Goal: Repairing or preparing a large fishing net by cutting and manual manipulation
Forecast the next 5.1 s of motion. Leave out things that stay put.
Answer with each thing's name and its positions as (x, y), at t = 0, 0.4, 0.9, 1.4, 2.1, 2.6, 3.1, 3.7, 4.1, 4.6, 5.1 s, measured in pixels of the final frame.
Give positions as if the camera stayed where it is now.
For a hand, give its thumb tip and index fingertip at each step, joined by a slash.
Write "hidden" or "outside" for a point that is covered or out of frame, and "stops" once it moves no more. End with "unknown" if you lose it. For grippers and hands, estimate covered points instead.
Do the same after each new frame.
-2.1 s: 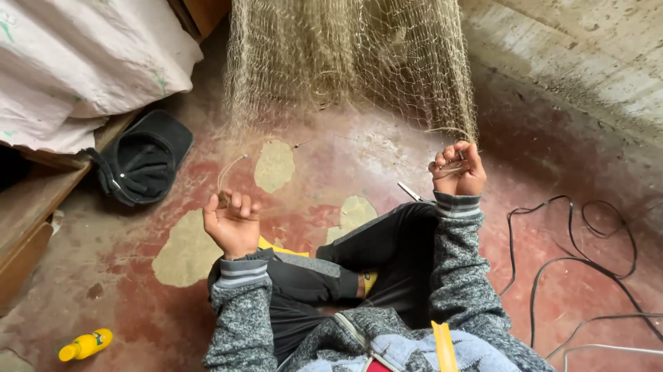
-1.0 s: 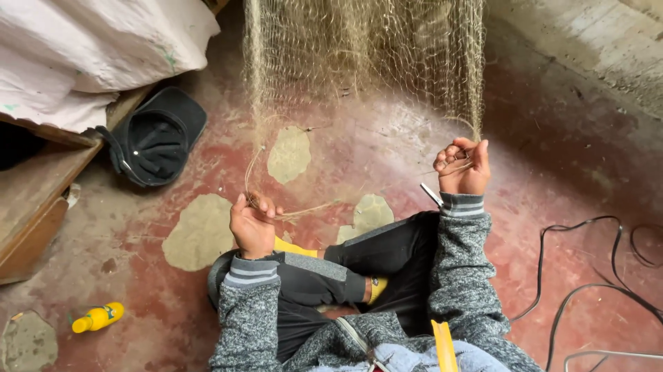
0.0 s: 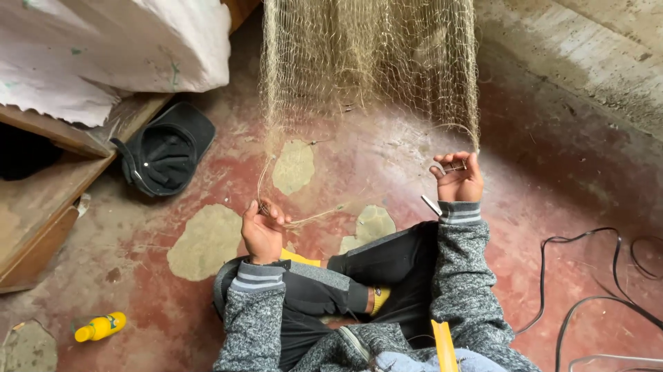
large beige fishing net: (369, 64) (370, 66) (370, 64) (371, 64) (358, 83) (361, 83) (359, 81) (352, 86) (322, 101) (353, 84) (345, 85)
left hand: (254, 203)/(269, 201) (254, 203)/(269, 201) (255, 201)/(271, 202) (255, 201)/(270, 203) (242, 202)/(250, 207) (240, 202)/(249, 209) (239, 203)/(248, 203) (266, 227)/(301, 209) (185, 309)/(227, 311) (218, 233)/(240, 220) (229, 222)/(252, 212)
right hand: (475, 155)/(458, 156) (477, 155)/(457, 151) (480, 154)/(463, 144) (482, 154)/(465, 143) (480, 155)/(465, 145) (482, 157)/(467, 145) (481, 159)/(466, 146) (344, 223)/(307, 221) (393, 185)/(332, 166) (481, 179)/(468, 162) (468, 175)/(450, 159)

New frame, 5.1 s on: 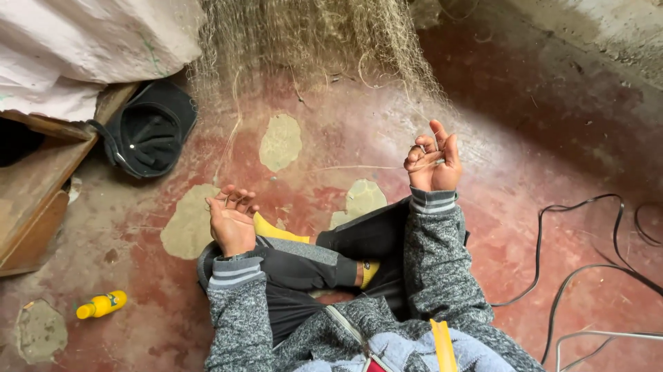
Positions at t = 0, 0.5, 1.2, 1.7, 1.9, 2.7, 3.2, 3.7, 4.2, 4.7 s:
large beige fishing net: (316, 46) (316, 42) (312, 37) (315, 32) (303, 30) (304, 28) (303, 28) (253, 40) (284, 42) (292, 45)
left hand: (207, 199)/(231, 188) (203, 204)/(229, 193) (203, 204)/(229, 193) (201, 204)/(227, 192) (201, 202)/(225, 189) (228, 200)/(286, 187) (209, 234)/(220, 235) (150, 246)/(163, 230) (159, 249)/(168, 233) (154, 256)/(163, 240)
right hand: (454, 140)/(434, 124) (449, 140)/(427, 125) (450, 139)/(427, 125) (453, 147)/(423, 133) (423, 189)/(389, 177) (345, 244)/(303, 245) (439, 196)/(424, 157) (454, 184)/(406, 162) (487, 207)/(473, 185) (474, 207)/(458, 208)

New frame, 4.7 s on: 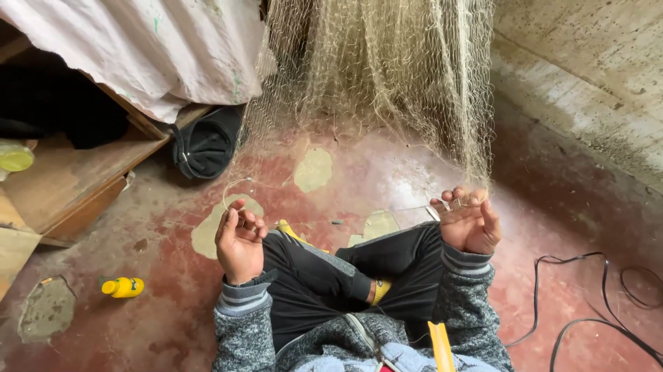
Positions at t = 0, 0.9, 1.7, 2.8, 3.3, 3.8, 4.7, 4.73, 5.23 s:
large beige fishing net: (378, 74) (386, 85) (394, 80) (411, 90) (402, 87) (393, 84) (398, 88) (398, 91) (380, 123)
left hand: (233, 212)/(242, 202) (232, 216)/(246, 215) (263, 216)/(271, 207) (260, 240)/(255, 240) (256, 243)/(251, 240) (246, 248)/(242, 244) (244, 262)/(237, 254) (244, 261)/(237, 254) (206, 243)/(205, 245)
right hand: (487, 204)/(475, 205) (487, 209)/(473, 213) (490, 207)/(475, 210) (491, 181)/(485, 180) (479, 182)/(470, 180) (465, 189)/(454, 185) (477, 186)/(462, 184) (477, 185)/(462, 184) (457, 111)/(454, 113)

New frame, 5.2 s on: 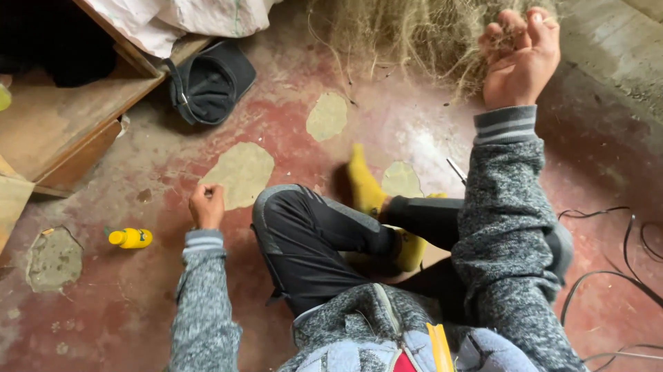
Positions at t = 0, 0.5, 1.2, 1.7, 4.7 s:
large beige fishing net: (430, 39) outside outside outside outside
left hand: (218, 188)/(217, 190) (191, 168)/(159, 148) unknown
right hand: (534, 19)/(532, 21) outside outside outside (338, 25)/(349, 15)

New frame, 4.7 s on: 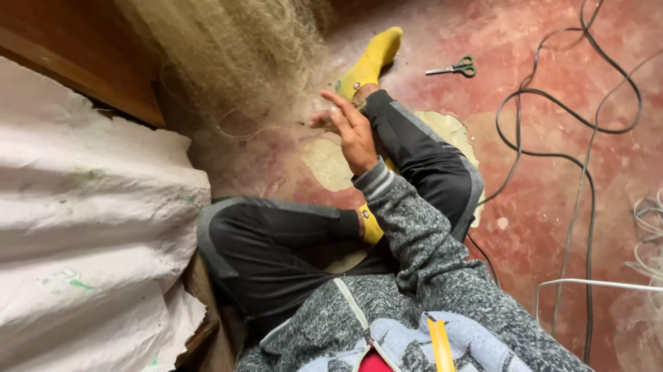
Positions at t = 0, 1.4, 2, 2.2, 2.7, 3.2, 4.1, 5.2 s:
large beige fishing net: (243, 57) (231, 138) (228, 127) (212, 111) (171, 90) (156, 66) (179, 29) (185, 59)
left hand: (261, 363)/(247, 348) (214, 199)/(211, 157) (208, 170)/(235, 149) (196, 157)/(242, 134) (138, 119)/(221, 98) (126, 129)/(203, 120) (259, 158)/(260, 102) (297, 158)/(312, 168)
right hand: (333, 109)/(323, 91) (384, 222)/(360, 192) (405, 180)/(406, 150) (424, 150)/(413, 115) (378, 80)/(374, 82) (387, 129)/(378, 72) (390, 124)/(386, 103) (407, 140)/(388, 121)

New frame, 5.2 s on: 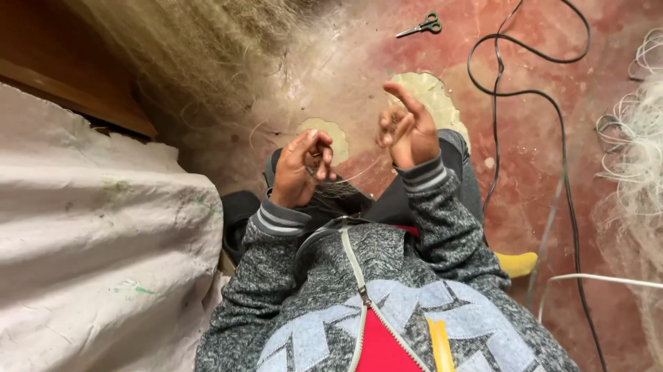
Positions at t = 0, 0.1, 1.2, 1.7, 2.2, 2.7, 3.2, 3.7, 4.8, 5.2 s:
large beige fishing net: (192, 57) (189, 48) outside (192, 2) (222, 24) (226, 29) (205, 35) (196, 17) outside outside
left hand: (313, 133)/(328, 139) (306, 130)/(321, 135) (247, 127)/(274, 128) (274, 136)/(292, 141) (301, 157)/(315, 157) (293, 151)/(304, 138) (201, 173)/(184, 111) (206, 159)/(217, 121) (296, 248)/(294, 240) (293, 237)/(287, 230)
right hand: (408, 98)/(386, 84) (390, 87)/(375, 72) (334, 59)/(319, 44) (346, 57)/(326, 59) (404, 2)/outside (240, 147)/(229, 81) (254, 156)/(251, 109) (272, 127)/(264, 102) outside outside

